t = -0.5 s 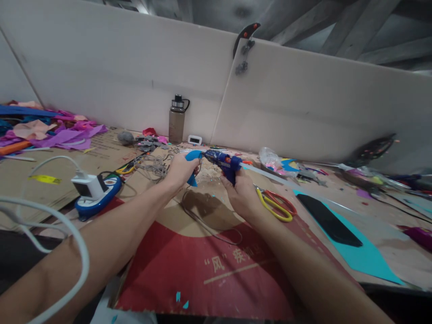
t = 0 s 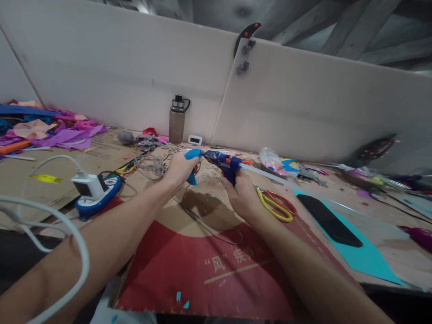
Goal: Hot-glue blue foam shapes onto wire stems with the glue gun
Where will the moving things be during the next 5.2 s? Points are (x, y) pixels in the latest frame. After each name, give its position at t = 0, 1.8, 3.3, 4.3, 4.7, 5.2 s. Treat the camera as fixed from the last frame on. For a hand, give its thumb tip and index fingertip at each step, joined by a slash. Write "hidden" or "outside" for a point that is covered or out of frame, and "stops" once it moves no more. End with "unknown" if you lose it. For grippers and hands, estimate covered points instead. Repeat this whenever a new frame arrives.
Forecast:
blue foam crescent: (192, 158) (185, 154) (197, 161) (203, 162) (201, 163) (199, 164)
blue hot glue gun: (226, 163) hidden hidden (228, 175) stops
thin gray cord: (199, 221) (199, 222) (213, 215) stops
left hand: (198, 161)/(197, 164) (195, 155)/(190, 156) (204, 166)/(202, 169) (214, 168)/(210, 170) (216, 165)/(213, 163) (217, 162)/(211, 162)

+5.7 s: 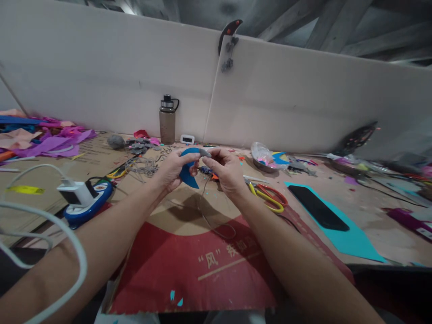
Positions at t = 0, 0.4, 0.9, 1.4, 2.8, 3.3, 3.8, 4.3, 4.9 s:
blue foam crescent: (187, 165) (191, 165) (204, 153) (196, 137) (179, 121) (177, 127) (171, 129) stops
blue hot glue gun: (212, 175) (212, 175) (212, 175) (212, 175) (212, 175) (223, 161) (211, 151) (207, 154) (208, 153)
thin gray cord: (202, 212) (205, 212) (208, 210) (207, 211) (198, 202) (199, 198) stops
left hand: (201, 156)/(202, 154) (200, 156)/(203, 150) (198, 146)/(199, 163) (199, 152)/(194, 159) (186, 142)/(181, 146) (185, 145)/(180, 149) stops
right hand: (203, 158)/(205, 158) (209, 155)/(208, 156) (212, 161)/(205, 159) (206, 166)/(203, 161) (219, 163)/(220, 168) (222, 171)/(223, 173) (213, 166)/(214, 158) (210, 167)/(210, 153) (211, 167)/(212, 149)

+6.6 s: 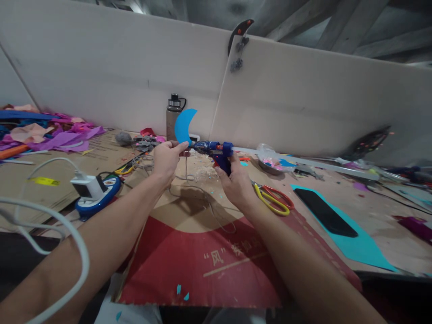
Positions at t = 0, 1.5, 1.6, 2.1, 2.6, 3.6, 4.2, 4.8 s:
blue foam crescent: (182, 124) (198, 129) (197, 129) (207, 135) (210, 136) (213, 159) (205, 164) (203, 164)
blue hot glue gun: (218, 151) (219, 171) stops
thin gray cord: (204, 193) (206, 198) (206, 199) (213, 201) (214, 200) (217, 199) (214, 200) (212, 200)
left hand: (190, 143)/(187, 146) (198, 148)/(196, 153) (197, 148)/(195, 152) (207, 154)/(203, 159) (212, 158)/(209, 158) (204, 145)/(205, 158) (212, 158)/(213, 152) (211, 157)/(209, 153)
right hand: (218, 167)/(218, 152) (194, 161)/(196, 163) (190, 162)/(193, 162) (213, 151)/(211, 154) (215, 151)/(216, 157) (220, 149)/(220, 152) (216, 151)/(221, 161) (214, 154)/(218, 161)

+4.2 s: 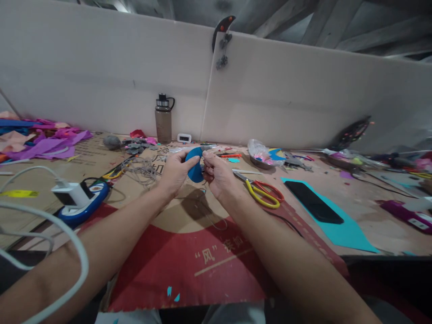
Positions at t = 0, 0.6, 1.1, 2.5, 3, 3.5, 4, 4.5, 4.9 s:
blue foam crescent: (193, 164) (191, 165) (191, 161) (188, 165) (188, 166) (187, 169) (179, 161) (173, 157) (171, 157)
blue hot glue gun: (205, 170) (205, 170) (205, 170) (205, 170) (205, 170) (205, 170) (205, 170) (212, 168) (217, 154)
left hand: (200, 158)/(201, 152) (199, 157)/(198, 153) (201, 155)/(198, 155) (201, 160)/(196, 163) (202, 162)/(196, 165) (199, 162)/(196, 162) (188, 152)/(184, 154) (183, 148)/(178, 149) (180, 149)/(174, 150)
right hand: (203, 151)/(210, 160) (201, 153)/(206, 160) (201, 152)/(205, 159) (203, 154)/(203, 156) (200, 154)/(203, 160) (201, 152)/(208, 165) (209, 157)/(211, 164) (217, 175)/(217, 176) (216, 163)/(220, 159)

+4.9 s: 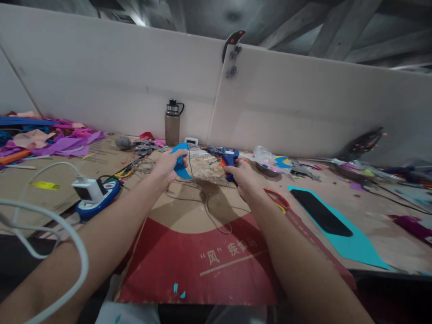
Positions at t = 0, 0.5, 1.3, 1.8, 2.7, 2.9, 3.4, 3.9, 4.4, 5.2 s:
blue hot glue gun: (227, 157) (222, 151) (215, 155) (214, 156) (219, 153) (220, 153) (219, 153) (219, 154) (227, 153) hidden
left hand: (189, 152)/(183, 152) (188, 152)/(183, 152) (190, 153)/(185, 153) (190, 153)/(185, 153) (193, 157)/(189, 158) (193, 157)/(189, 157) (193, 157)/(189, 157) (193, 156)/(189, 156) (195, 157)/(190, 157) (196, 158)/(194, 158)
right hand: (223, 167)/(227, 163) (217, 162)/(219, 156) (215, 167)/(216, 157) (215, 167)/(216, 157) (218, 165)/(220, 155) (218, 165)/(220, 154) (218, 165)/(220, 155) (218, 165)/(219, 154) (221, 161)/(223, 158) (197, 163)/(203, 160)

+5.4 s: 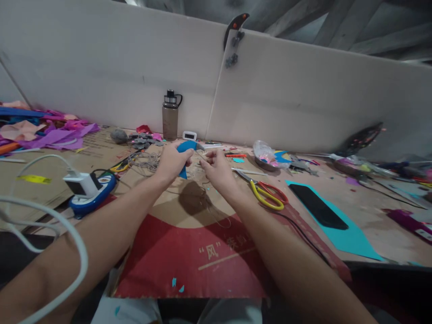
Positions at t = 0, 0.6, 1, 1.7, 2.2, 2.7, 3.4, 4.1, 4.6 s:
blue foam crescent: (186, 150) (194, 159) (196, 160) (204, 160) (210, 147) (216, 134) (222, 139) (223, 139) (198, 123)
thin gray cord: (204, 193) (212, 197) (211, 199) (210, 199) (210, 198) (210, 199) (209, 198) (210, 199) (217, 196)
left hand: (194, 152)/(192, 151) (203, 162)/(201, 164) (207, 163)/(203, 163) (206, 162)/(210, 161) (208, 155)/(207, 163) (213, 158)/(209, 164) (212, 160)/(206, 166) (212, 159)/(210, 160) (188, 141)/(185, 143)
right hand: (200, 160)/(206, 157) (213, 149)/(210, 153) (214, 150)/(214, 154) (212, 158)/(218, 164) (217, 153)/(222, 158) (216, 155)/(219, 156) (215, 157)/(217, 163) (215, 156)/(218, 163) (205, 170)/(204, 177)

